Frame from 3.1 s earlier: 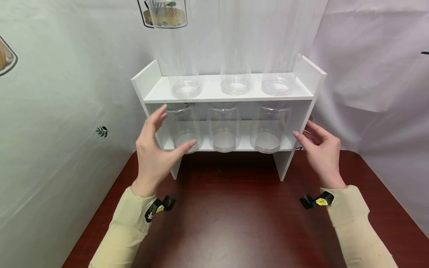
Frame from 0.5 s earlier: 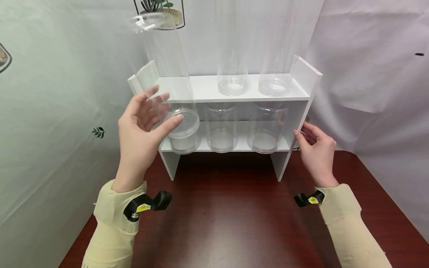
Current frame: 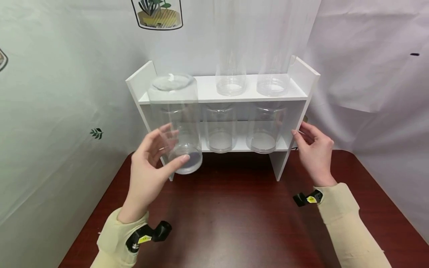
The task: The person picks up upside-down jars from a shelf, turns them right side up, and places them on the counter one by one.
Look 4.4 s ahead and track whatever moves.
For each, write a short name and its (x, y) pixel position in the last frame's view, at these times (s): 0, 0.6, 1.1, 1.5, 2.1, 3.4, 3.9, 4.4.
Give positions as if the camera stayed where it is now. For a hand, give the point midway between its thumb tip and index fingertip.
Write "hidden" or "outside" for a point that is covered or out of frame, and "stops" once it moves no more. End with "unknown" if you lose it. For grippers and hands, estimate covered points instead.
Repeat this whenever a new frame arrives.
tall clear plastic jar: (180, 124) (206, 158) (222, 168) (240, 181) (248, 192) (262, 189) (276, 183) (305, 174)
left hand: (175, 143) (194, 172) (209, 178) (226, 188) (236, 191) (147, 144) (147, 139) (152, 137)
right hand: (295, 125) (295, 126) (301, 132) (250, 180) (251, 197) (265, 192) (278, 188) (306, 182)

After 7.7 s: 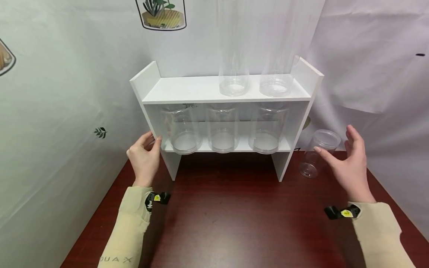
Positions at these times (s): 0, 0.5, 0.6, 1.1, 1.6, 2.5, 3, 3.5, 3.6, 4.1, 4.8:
tall clear plastic jar: (282, 49) (282, 49) (282, 49) (282, 49) (282, 49) (282, 49) (282, 49) (288, 48) (288, 48) (298, 61) (297, 102)
left hand: (152, 132) (152, 133) (152, 133) (152, 133) (152, 133) (152, 133) (152, 133) (152, 133) (152, 133) (147, 132) (189, 152)
right hand: (334, 138) (330, 124) (329, 121) (314, 90) (302, 51) (283, 52) (283, 51) (287, 52) (289, 53) (296, 74) (287, 116)

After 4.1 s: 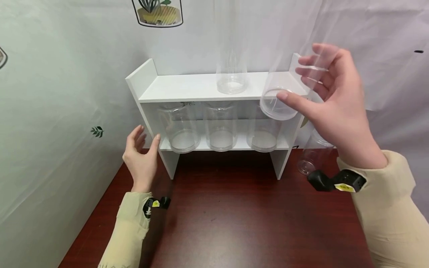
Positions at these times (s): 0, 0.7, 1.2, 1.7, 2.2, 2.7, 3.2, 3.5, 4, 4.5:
tall clear plastic jar: (297, 58) (296, 100) (271, 141) (255, 159) (245, 161) (232, 159) (221, 162) (191, 178) (158, 170) (132, 158)
left hand: (144, 131) (187, 151) (233, 174) (242, 180) (228, 180) (211, 178) (194, 175) (182, 171) (146, 162) (118, 151)
right hand: (295, 72) (285, 114) (265, 152) (253, 176) (260, 163) (301, 127) (292, 125) stops

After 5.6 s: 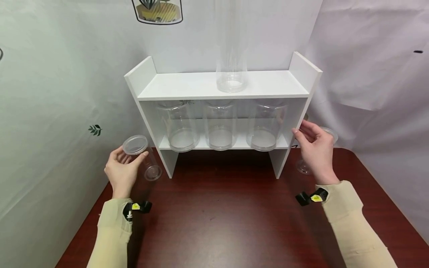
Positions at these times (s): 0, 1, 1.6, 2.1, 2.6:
left hand: (130, 149) (117, 132) (155, 125) (188, 87) (208, 44)

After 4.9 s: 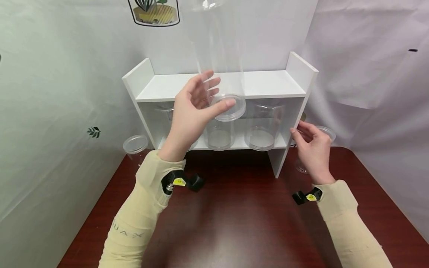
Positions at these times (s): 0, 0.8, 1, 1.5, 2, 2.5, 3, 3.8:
tall clear plastic jar: (220, 65) (219, 134) (220, 148) (226, 165) (236, 171) (242, 181) (248, 183) (282, 172)
left hand: (221, 85) (215, 151) (213, 164) (215, 177) (221, 181) (228, 183) (178, 154) (143, 117)
right hand: (293, 124) (293, 125) (293, 125) (300, 125) (243, 179) (242, 183) (253, 183) (286, 177)

